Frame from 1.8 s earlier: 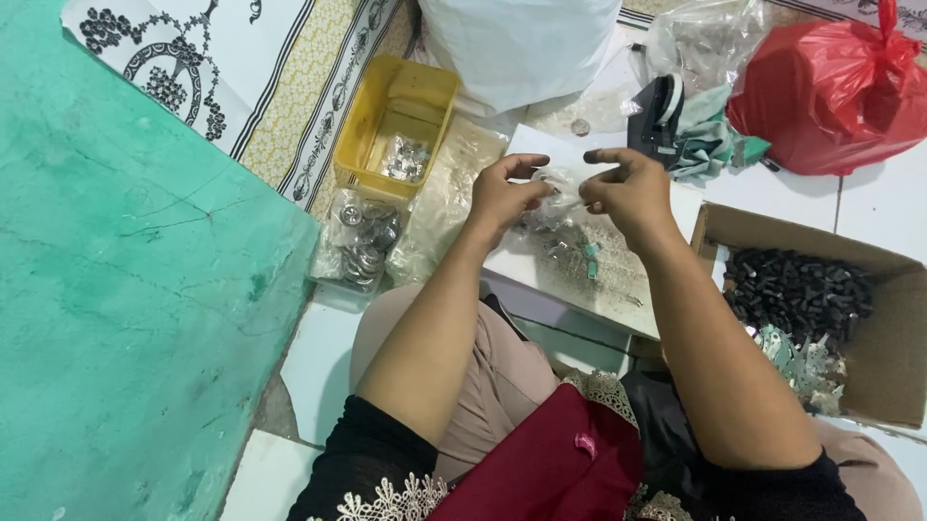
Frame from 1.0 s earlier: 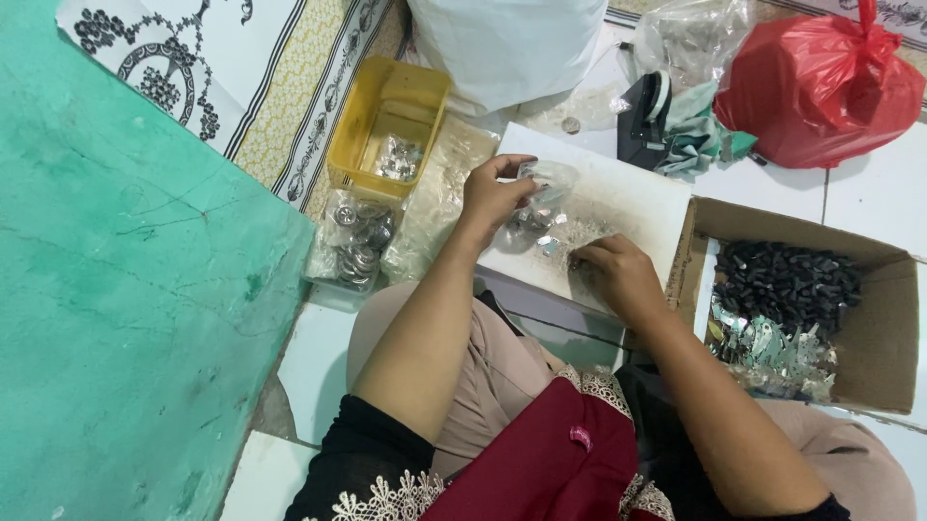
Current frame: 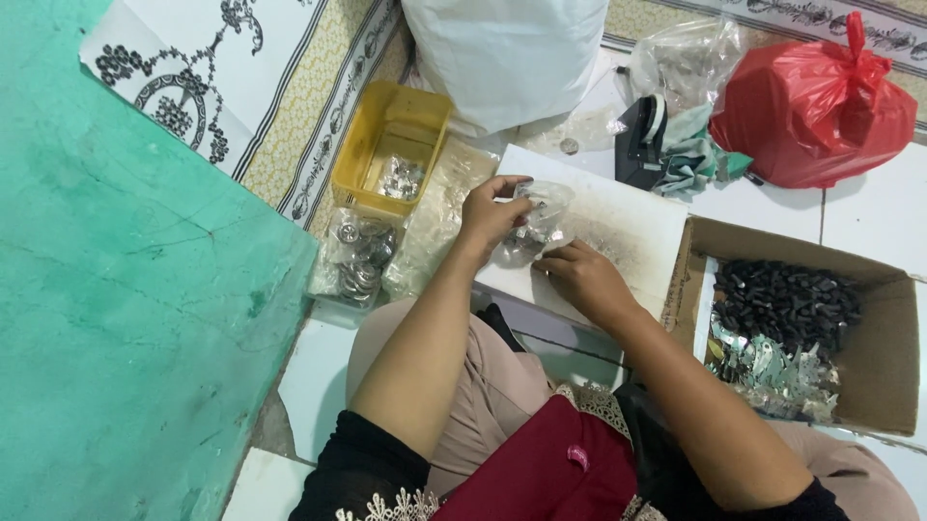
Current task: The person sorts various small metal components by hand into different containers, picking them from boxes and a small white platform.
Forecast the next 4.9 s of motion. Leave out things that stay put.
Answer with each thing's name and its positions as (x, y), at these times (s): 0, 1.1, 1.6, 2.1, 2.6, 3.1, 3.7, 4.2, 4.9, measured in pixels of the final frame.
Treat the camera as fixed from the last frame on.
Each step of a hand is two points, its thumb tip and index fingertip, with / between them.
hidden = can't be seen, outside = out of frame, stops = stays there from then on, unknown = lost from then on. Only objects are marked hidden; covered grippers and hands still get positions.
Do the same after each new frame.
clear plastic bag of metal pieces: (536, 221) (539, 214) (543, 218) (576, 217) (614, 260) (576, 245) (542, 198) (565, 228) (560, 229)
left hand: (527, 208)/(528, 181) (533, 191)/(532, 170) (529, 200)/(528, 174) (568, 177)/(588, 144) (599, 201)/(624, 168) (556, 199)/(570, 175) (537, 156)/(537, 141) (582, 181)/(573, 149) (559, 176)/(566, 134)
right hand: (552, 270)/(537, 267) (563, 180)/(575, 157) (561, 231)/(570, 203) (620, 211)/(627, 204) (657, 251)/(666, 232) (608, 273)/(604, 260) (556, 247)/(548, 244) (630, 182)/(654, 148) (597, 230)/(603, 207)

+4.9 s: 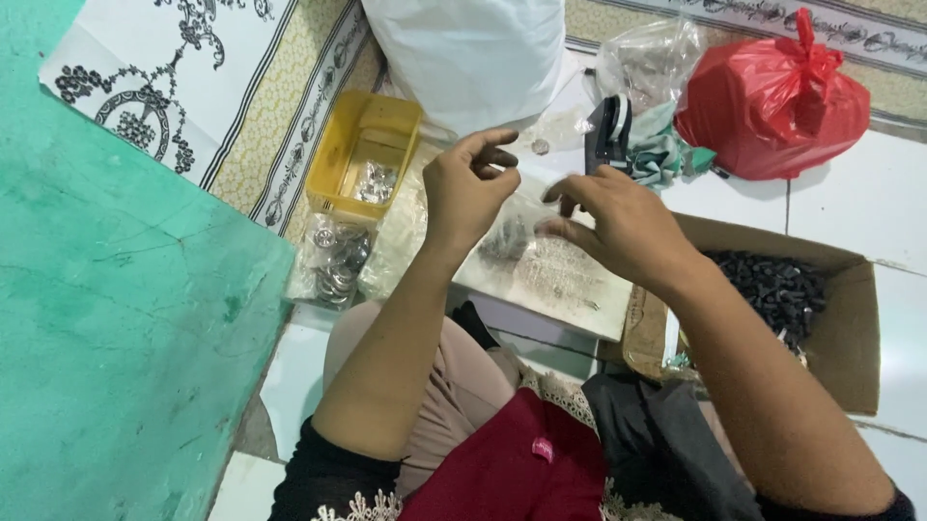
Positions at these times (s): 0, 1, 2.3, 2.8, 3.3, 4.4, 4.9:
clear plastic bag of metal pieces: (514, 224) (571, 253) (580, 250) (567, 264) stops
left hand: (510, 174)/(514, 134) (584, 231)/(550, 157) (574, 300)/(565, 209) (582, 218)/(569, 209) (566, 207)/(566, 201) (548, 214)/(561, 208) (563, 233)/(564, 195)
right hand: (545, 225)/(551, 202) (593, 225)/(596, 216) (599, 218)/(607, 205) (601, 199)/(607, 196) (609, 191)/(619, 179) (603, 222)/(598, 214) (581, 234)/(597, 199)

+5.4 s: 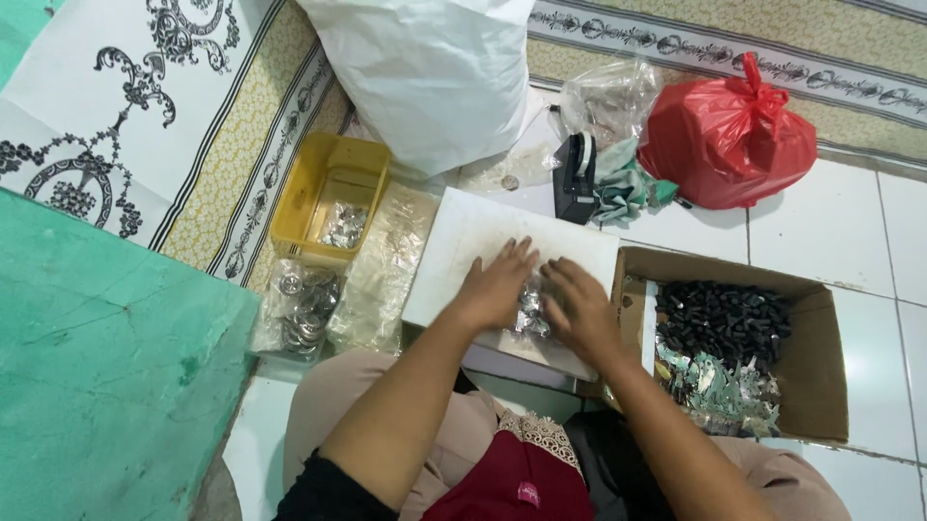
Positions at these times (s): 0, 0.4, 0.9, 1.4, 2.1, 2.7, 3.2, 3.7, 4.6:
strip of clear tape: hidden hidden hidden hidden (582, 206) (582, 220) (554, 257) (543, 284) hidden
left hand: (514, 303)/(538, 254) (517, 311)/(534, 276) (530, 284)/(530, 269) (529, 287)/(531, 268) (530, 287)/(530, 269) (529, 288)/(531, 270) (528, 282)/(530, 264) (529, 282)/(531, 264) (523, 289)/(531, 259)
right hand: (544, 296)/(543, 270) (530, 326)/(540, 277) (572, 255)/(575, 237) (589, 197)/(602, 181) (588, 211)/(599, 203) (594, 223)/(604, 206) (550, 251)/(581, 224) (535, 285)/(565, 259) (536, 286)/(551, 236)

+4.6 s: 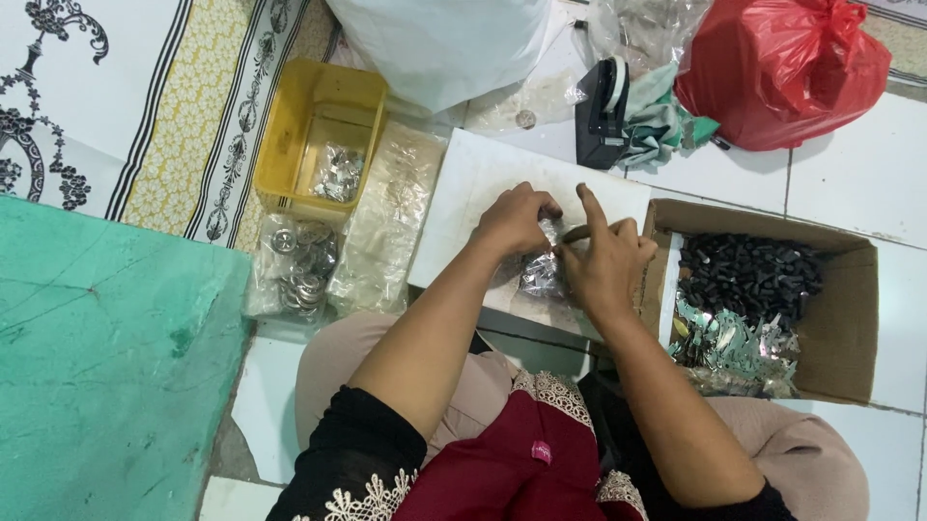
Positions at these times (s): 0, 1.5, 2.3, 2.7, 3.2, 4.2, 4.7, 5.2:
clear plastic bag of metal pieces: (543, 269) (558, 248) (452, 162) (308, 152) (308, 165) (340, 186) stops
left hand: (546, 250)/(556, 215) (547, 227)/(524, 217) (426, 157)/(400, 134) (272, 146)/(255, 138) (320, 190)/(326, 193) (642, 270)/(658, 243) (710, 360)/(694, 324) (699, 347)/(683, 342)
right hand: (561, 246)/(582, 191) (597, 248)/(618, 234) (476, 183)/(497, 155) (329, 157)/(347, 120) (330, 188)/(333, 192) (770, 337)/(771, 315) (724, 346)/(713, 324) (708, 350)/(699, 333)

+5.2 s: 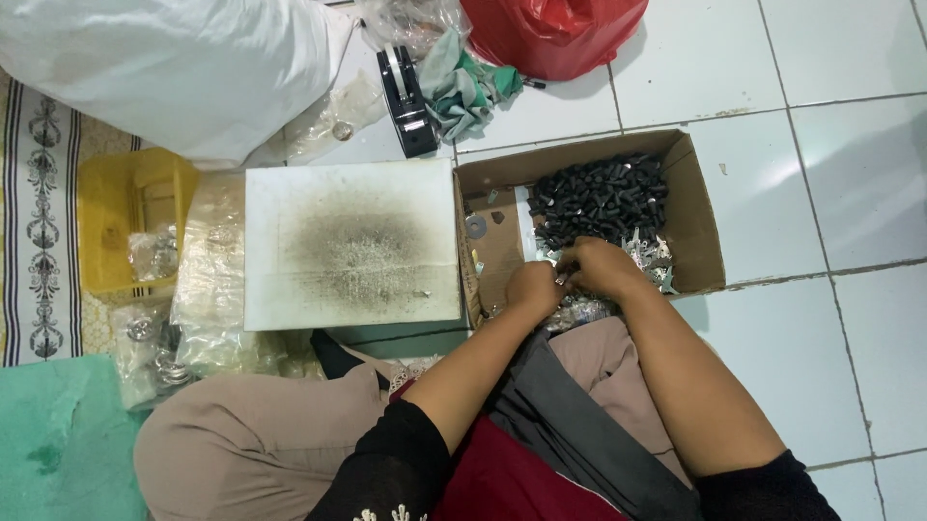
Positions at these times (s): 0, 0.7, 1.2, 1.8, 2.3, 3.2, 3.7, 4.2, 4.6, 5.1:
handful of green and silver metal pieces: hidden (534, 273) (532, 265) (535, 262) (541, 261) (435, 239) (356, 250) (353, 260) (362, 252) (362, 252)
left hand: (558, 285)/(549, 285) (526, 276)/(528, 271) (520, 245)/(526, 252) (536, 265)/(528, 251) (527, 257)/(524, 236) (429, 235)/(427, 212) (346, 234)/(348, 217) (332, 232)/(332, 211) (359, 240)/(359, 219) (547, 271)/(555, 259)
right hand: (570, 284)/(560, 270) (551, 285)/(549, 274) (545, 269)/(547, 264) (544, 268)/(545, 259) (549, 260)/(553, 250) (442, 232)/(450, 221) (367, 256)/(368, 235) (375, 247)/(361, 233) (510, 241)/(500, 223) (561, 265)/(548, 250)

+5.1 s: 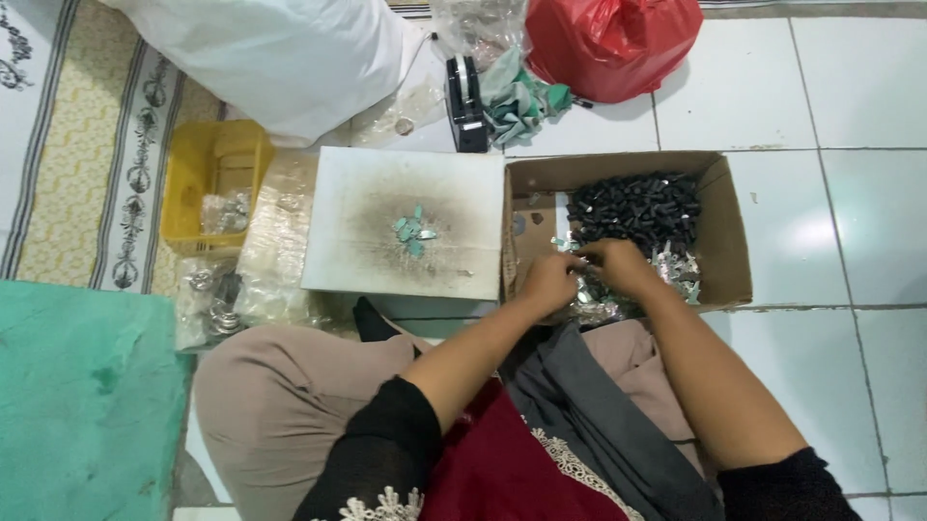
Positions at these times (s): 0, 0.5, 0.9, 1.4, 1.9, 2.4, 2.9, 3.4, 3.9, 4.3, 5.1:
handful of green and silver metal pieces: hidden hidden (575, 280) (571, 280) (565, 263) (569, 262) (573, 256) (574, 254) (583, 230) (463, 215) (415, 222)
left hand: (573, 273)/(581, 263) (580, 286)/(570, 267) (568, 289)/(563, 272) (560, 288)/(564, 278) (562, 265)/(555, 263) (559, 255)/(553, 251) (571, 257)/(562, 243) (573, 252)/(563, 240) (581, 227)/(572, 215) (465, 213)/(459, 196) (376, 199)/(378, 185)
right hand: (586, 269)/(575, 255) (582, 288)/(577, 268) (581, 301)/(572, 273) (577, 292)/(574, 285) (578, 276)/(579, 270) (575, 269)/(578, 260) (579, 244)/(582, 245) (582, 250)/(587, 246) (589, 227)/(598, 224) (472, 217)/(481, 206) (443, 220)/(428, 207)

